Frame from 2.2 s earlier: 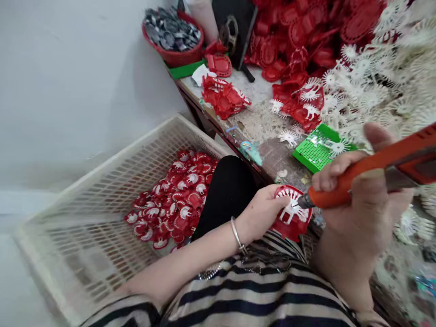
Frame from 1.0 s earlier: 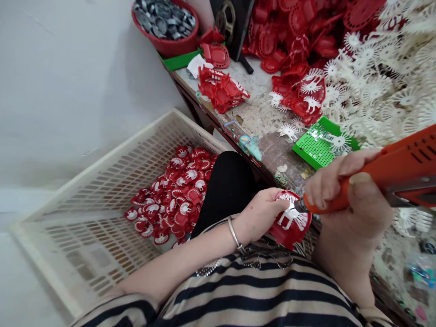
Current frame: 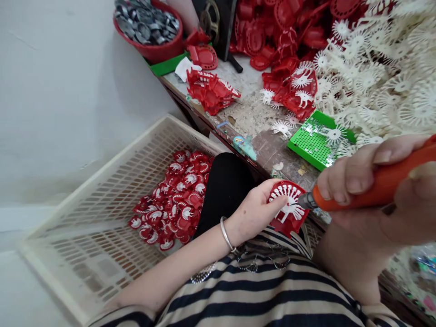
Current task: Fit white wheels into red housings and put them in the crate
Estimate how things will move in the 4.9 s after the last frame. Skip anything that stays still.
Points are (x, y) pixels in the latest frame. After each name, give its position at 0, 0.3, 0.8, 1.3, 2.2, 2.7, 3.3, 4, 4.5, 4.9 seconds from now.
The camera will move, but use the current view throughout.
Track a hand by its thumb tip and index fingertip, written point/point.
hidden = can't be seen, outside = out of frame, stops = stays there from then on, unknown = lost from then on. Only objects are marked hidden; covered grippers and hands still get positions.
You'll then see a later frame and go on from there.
orange electric screwdriver: (381, 182) (376, 178) (362, 178) (352, 179) (347, 178) (341, 176) (333, 182) (349, 175) (372, 174) (372, 172)
left hand: (292, 198)/(294, 187) (292, 197)/(294, 188) (291, 197)/(295, 192) (289, 195)/(293, 193) (287, 196)/(291, 195) (286, 197)/(291, 198) (288, 201)/(292, 204) (290, 199)/(292, 198) (294, 192)/(295, 189) (294, 194)/(295, 190)

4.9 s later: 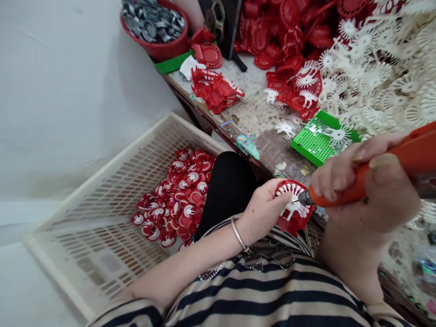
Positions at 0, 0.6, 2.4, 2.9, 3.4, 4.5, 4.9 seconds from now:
orange electric screwdriver: (380, 173) (400, 183) hidden (418, 195) (415, 189) (384, 177) (377, 180)
red housing with white wheel: (294, 205) (284, 188) (282, 191) (286, 193) (286, 195) (289, 203) (288, 203)
left hand: (297, 194)/(299, 190) (281, 179)/(281, 169) (285, 179)/(285, 174) (290, 182)/(289, 177) (290, 184)/(289, 180) (291, 193)/(295, 185) (290, 194)/(293, 187)

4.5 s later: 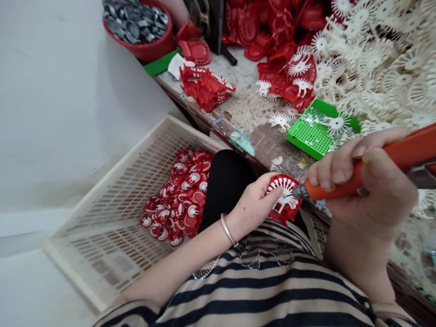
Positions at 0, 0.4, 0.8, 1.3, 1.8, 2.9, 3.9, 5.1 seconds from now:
orange electric screwdriver: (378, 165) (370, 169) (370, 173) (369, 173) (363, 174) (413, 143) (407, 62) (415, 66)
red housing with white wheel: (284, 198) (284, 198) (284, 198) (284, 198) (284, 200) (295, 206) (263, 193) (271, 187)
left hand: (286, 188)/(290, 180) (285, 189)/(289, 182) (285, 189)/(289, 183) (285, 189)/(289, 182) (285, 191)/(289, 184) (296, 201)/(310, 197) (266, 183)/(268, 180) (274, 178)/(273, 176)
right hand: (350, 151)/(370, 157) (343, 158)/(362, 161) (341, 163)/(364, 164) (343, 163)/(365, 165) (332, 163)/(356, 165) (367, 128)/(385, 138) (349, 75)/(357, 86) (354, 78)/(362, 88)

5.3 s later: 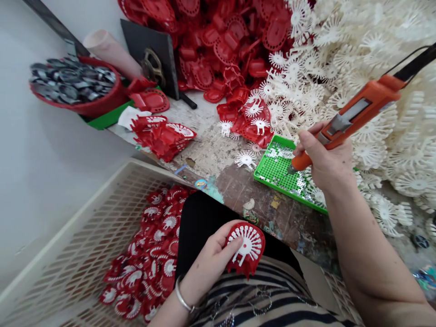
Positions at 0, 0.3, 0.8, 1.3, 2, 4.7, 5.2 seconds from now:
orange electric screwdriver: (344, 123) (370, 130) (379, 182) hidden hidden hidden hidden
red housing with white wheel: (245, 246) (255, 245) (277, 231) (281, 240) (279, 243) (267, 238) (284, 243)
left hand: (246, 236)/(248, 227) (254, 237)/(260, 226) (274, 232)/(287, 219) (277, 239)/(289, 224) (277, 241)/(286, 223) (268, 225)/(270, 217) (284, 229)/(286, 223)
right hand: (298, 132)/(310, 134) (322, 127)/(335, 131) unknown

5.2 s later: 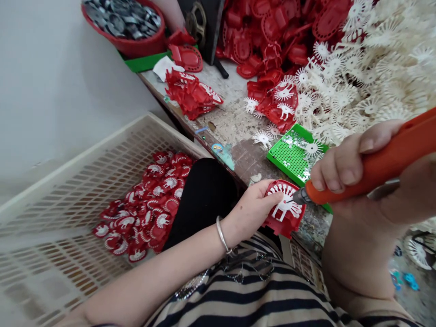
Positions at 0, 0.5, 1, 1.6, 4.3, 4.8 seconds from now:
orange electric screwdriver: (378, 163) (375, 163) (369, 166) (366, 173) hidden hidden
left hand: (289, 194)/(290, 192) (292, 194)/(294, 193) (291, 195)/(294, 197) (292, 199)/(293, 205) (180, 210)/(186, 201) (205, 211)/(214, 211)

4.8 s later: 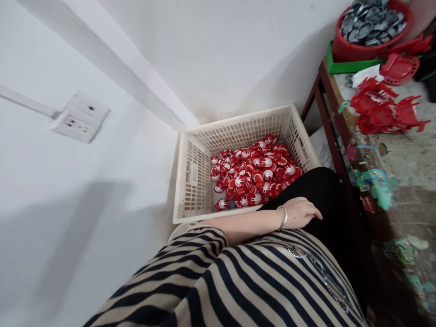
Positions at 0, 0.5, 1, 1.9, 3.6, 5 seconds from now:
red plastic housing: hidden hidden hidden outside (372, 261) (370, 260)
left hand: (315, 215)/(323, 222) (315, 211)/(322, 220) (312, 209)/(319, 217) (317, 213)/(320, 215) (369, 266)/(377, 250) (375, 266)/(372, 248)

